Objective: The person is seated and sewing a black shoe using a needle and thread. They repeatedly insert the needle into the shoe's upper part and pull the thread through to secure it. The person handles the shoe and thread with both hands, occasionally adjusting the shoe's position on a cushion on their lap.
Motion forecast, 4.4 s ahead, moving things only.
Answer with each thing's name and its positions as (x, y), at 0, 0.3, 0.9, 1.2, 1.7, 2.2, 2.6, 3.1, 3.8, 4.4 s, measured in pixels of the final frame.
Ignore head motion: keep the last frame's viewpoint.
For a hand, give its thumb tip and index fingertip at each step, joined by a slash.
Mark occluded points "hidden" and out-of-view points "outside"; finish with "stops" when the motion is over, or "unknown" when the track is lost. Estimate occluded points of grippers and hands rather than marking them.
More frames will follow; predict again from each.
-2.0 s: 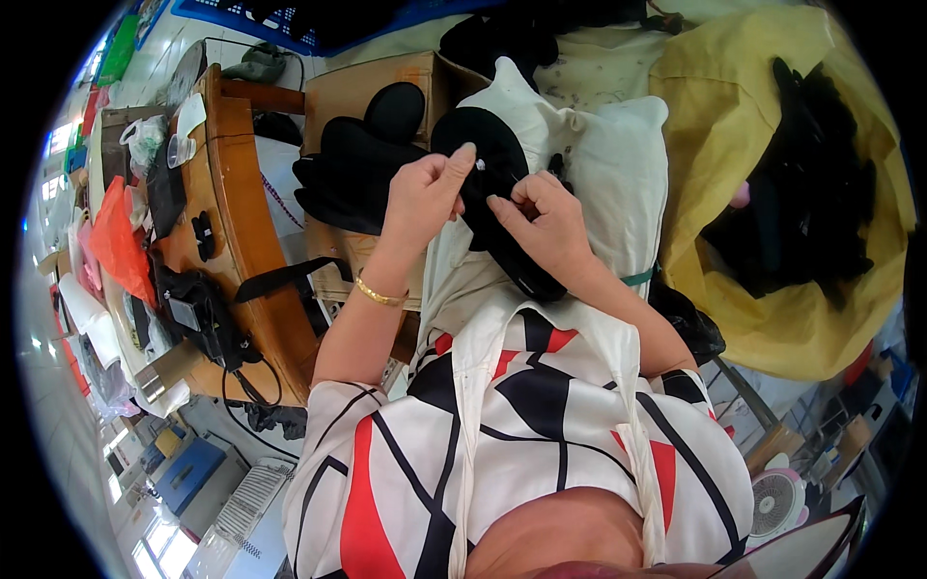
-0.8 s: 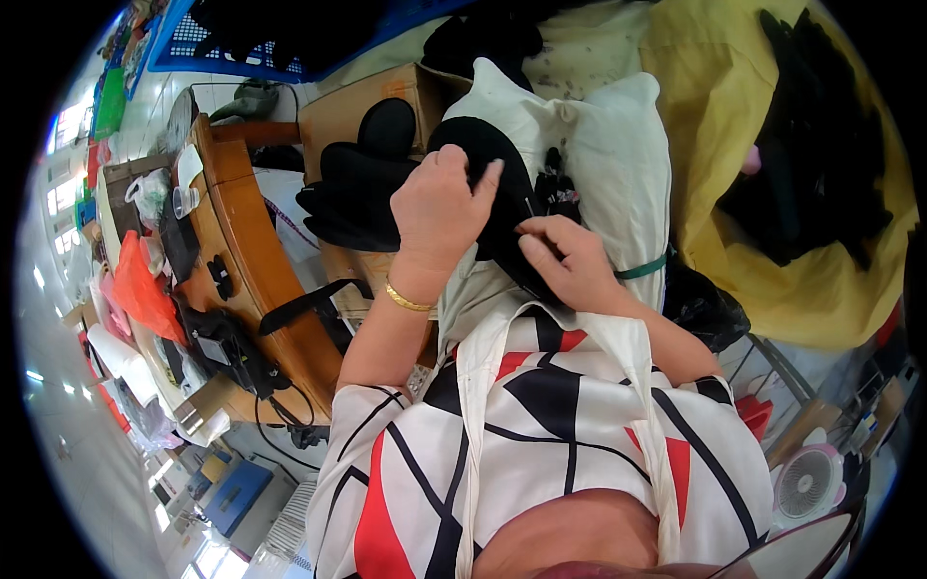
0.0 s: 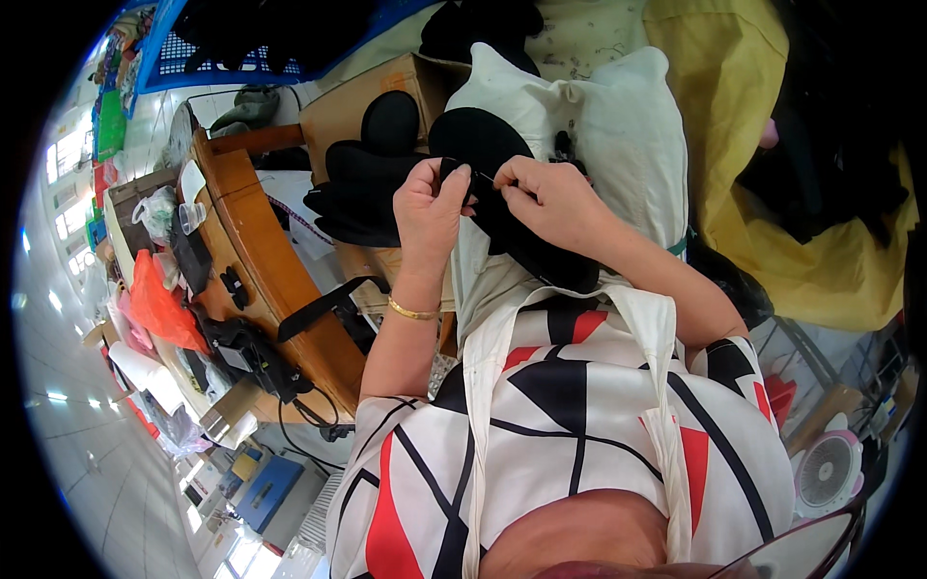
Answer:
black fabric shoe: (504, 203) (505, 203) (505, 206) (506, 206) (508, 205) (516, 208) (516, 202) (517, 203) (537, 215) (533, 294)
sewing needle: (487, 177) (486, 175) (484, 177) (483, 178) (485, 177) (495, 163) (503, 151) (514, 136) hidden hidden
left hand: (465, 168)/(465, 170) (465, 168)/(465, 170) (465, 168)/(466, 175) (464, 167)/(464, 180) (462, 167)/(468, 175) (476, 167)/(475, 174) (475, 164)/(469, 177) (478, 163)/(472, 177) (510, 178)/(502, 145) (556, 242)/(581, 226)
right hand: (513, 193)/(508, 187) (511, 188)/(503, 179) (508, 182)/(504, 178) (506, 182)/(504, 178) (502, 179)/(505, 174) (486, 161)/(495, 159) (490, 123)/(497, 143) (523, 164)/(542, 157) (509, 173)/(538, 184) (589, 284)/(611, 292)

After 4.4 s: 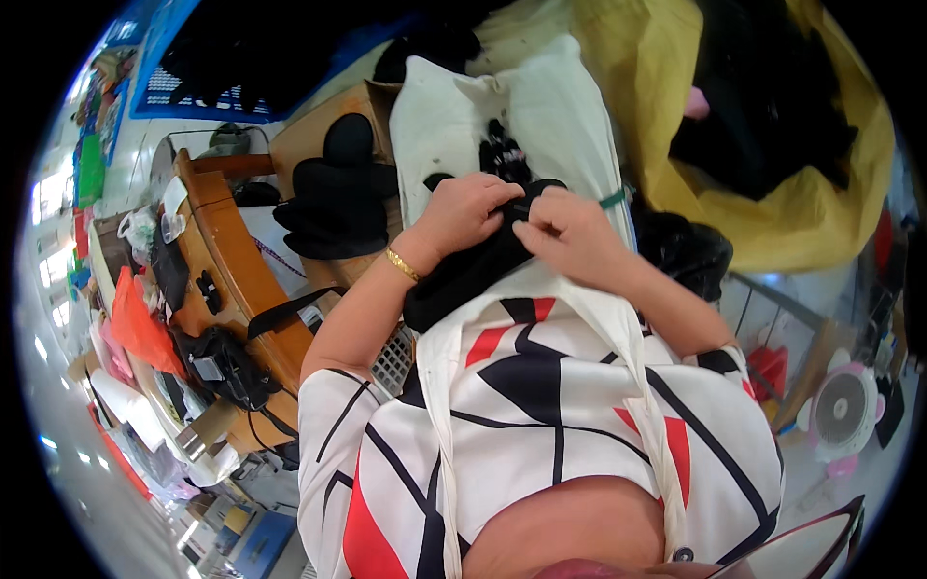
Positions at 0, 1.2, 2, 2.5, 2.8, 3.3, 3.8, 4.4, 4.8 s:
black fabric shoe: (481, 261) (477, 260) (482, 258) (485, 257) (486, 257) (495, 234) stops
sewing needle: hidden hidden hidden hidden hidden (528, 248) (533, 273) (545, 272) hidden
thread snips with green handles: (611, 200) (611, 200) hidden hidden hidden hidden (591, 209) (538, 217) (537, 251)
left hand: (497, 213)/(517, 193) (500, 211)/(498, 213) (506, 218)/(501, 221) (514, 216)/(495, 211) (510, 208)/(497, 189) (508, 236)/(504, 250) (522, 277)/(516, 280) (529, 281)/(522, 279) (501, 225)/(503, 239)
right hand: (526, 228)/(549, 234) (529, 211)/(535, 209) (539, 194)/(540, 193) (547, 190)/(545, 188) (542, 167)/(542, 168) (569, 217)/(577, 201) (601, 223)/(593, 207) (540, 227)/(549, 214) (535, 264)/(545, 244)

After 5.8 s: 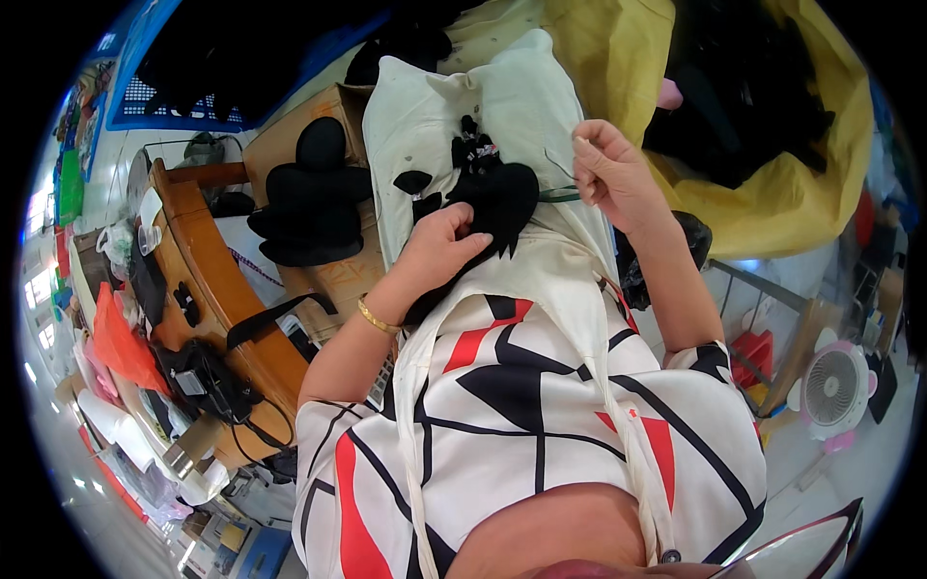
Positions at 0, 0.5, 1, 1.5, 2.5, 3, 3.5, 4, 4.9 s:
black fabric shoe: (481, 229) (443, 202) hidden hidden hidden hidden hidden hidden hidden
sewing needle: hidden hidden hidden (394, 256) (381, 210) (411, 209) (362, 235) (435, 190) (437, 191)
black thread: (559, 165) (490, 184) (441, 200) (404, 214) (380, 192) (417, 186) (411, 222) (439, 215) (447, 225)
left hand: (486, 241)/(466, 233) (464, 244)/(467, 233) (302, 243)/(305, 236) (390, 264)/(390, 261) (379, 216)/(382, 227) (403, 218)/(425, 228) (324, 219)/(344, 223) (445, 202)/(455, 198) (448, 208)/(455, 201)
right hand: (579, 140)/(575, 140) (541, 177)/(539, 190) (727, 94)/(703, 78) (537, 120)/(531, 127) (410, 207)/(397, 192) (430, 193)/(439, 188) (452, 195)/(440, 186) (454, 182)/(447, 189) (454, 185)/(444, 188)

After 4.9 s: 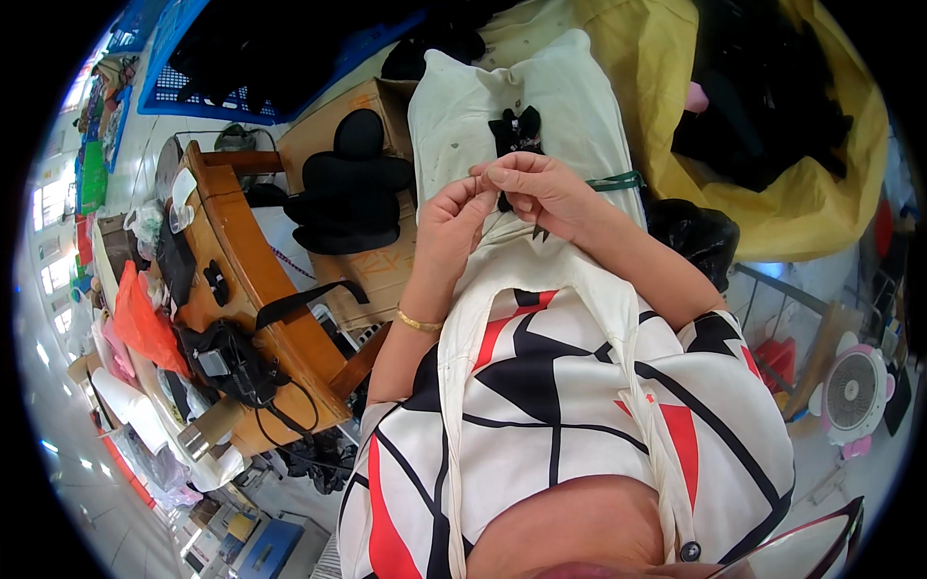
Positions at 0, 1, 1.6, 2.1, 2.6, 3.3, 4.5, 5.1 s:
sewing needle: (479, 177) (479, 183) (462, 182) (479, 227) hidden hidden (419, 214) (418, 203)
black thread: (490, 210) (487, 205) (476, 201) (483, 204) (433, 192) (435, 219) stops
left hand: (491, 193)/(497, 187) (471, 187)/(479, 184) (460, 187)/(464, 186) (470, 228)/(480, 231) (412, 204)/(428, 215) (451, 239)/(441, 232) (400, 199)/(408, 204) (403, 200)/(414, 202)
right hand: (497, 170)/(487, 174) (495, 169)/(485, 173) (486, 177)/(481, 183) (484, 167)/(485, 176) (450, 199)/(458, 204) (436, 218)/(444, 222) (460, 217)/(457, 211) (450, 205)/(451, 203)

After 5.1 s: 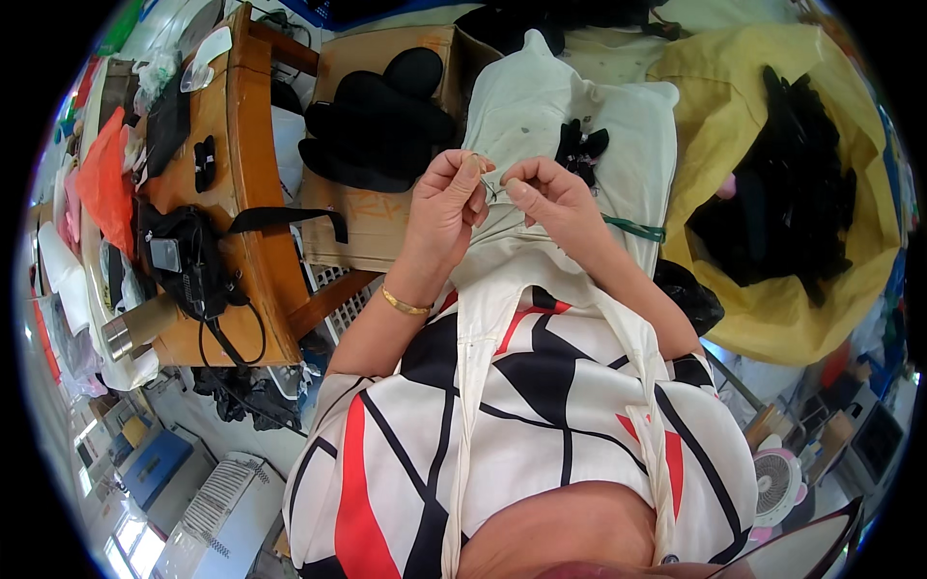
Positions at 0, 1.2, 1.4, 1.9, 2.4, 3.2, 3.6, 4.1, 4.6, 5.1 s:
sewing needle: (482, 169) hidden hidden hidden hidden hidden (419, 179) (332, 179) (380, 150) (400, 172)
black thread: (494, 188) (503, 182) (505, 181) (521, 176) (511, 168) (497, 167) (438, 208) (398, 184) (413, 157) (405, 169)
left hand: (470, 159)/(477, 167) (490, 157)/(496, 166) (492, 157)/(498, 165) (509, 157)/(515, 166) (501, 155)/(505, 160) (482, 155)/(487, 159) (402, 162)/(410, 166) (340, 179)/(348, 184) (386, 158)/(396, 156) (395, 173)/(403, 162)
right hand: (512, 186)/(509, 184) (521, 169)/(514, 177) (518, 173)/(514, 177) (533, 166)/(523, 176) (517, 164)/(518, 170) (503, 163)/(507, 170) (461, 245)/(469, 239) (477, 101)/(485, 100) (429, 149)/(430, 144) (412, 176)/(422, 179)

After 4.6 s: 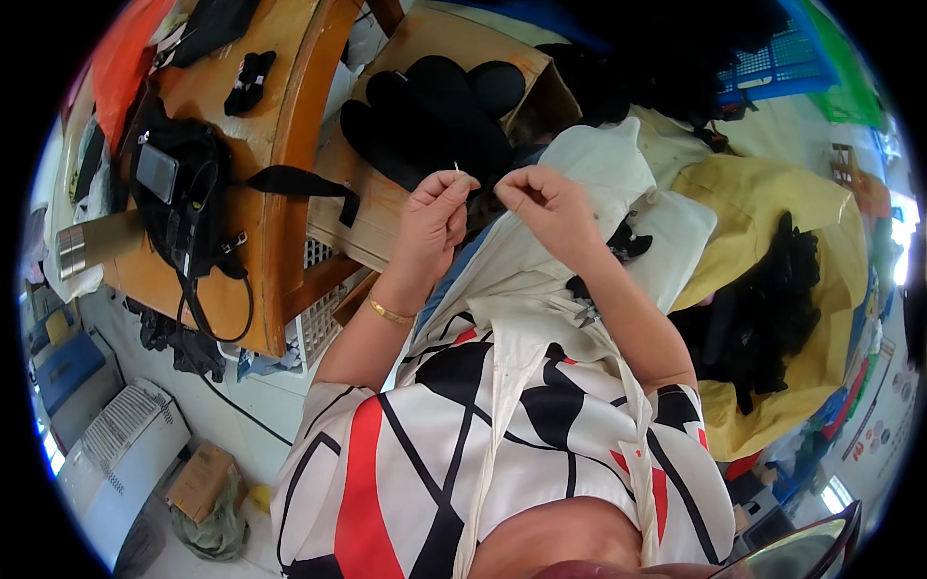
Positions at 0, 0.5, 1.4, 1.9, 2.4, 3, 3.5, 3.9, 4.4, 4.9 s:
sewing needle: (456, 168) (464, 198) (516, 226) (549, 245) (609, 262) (592, 261) (600, 263) (610, 261) (614, 246) (596, 260)
black thread: (487, 191) (469, 197) (604, 175) (720, 218) (737, 277) (692, 315) (682, 281) (688, 280) (683, 276) (670, 267)
left hand: (460, 179)/(471, 182) (460, 197)/(470, 188) (432, 230)/(431, 230) (543, 244)/(538, 251) (607, 261)/(598, 267) (587, 260)/(581, 263) (597, 265)/(587, 267) (556, 235)/(556, 228) (593, 259)/(587, 257) (573, 245)/(570, 245)
right hand: (507, 191)/(507, 185) (473, 207)/(480, 213) (824, 137)/(810, 127) unknown

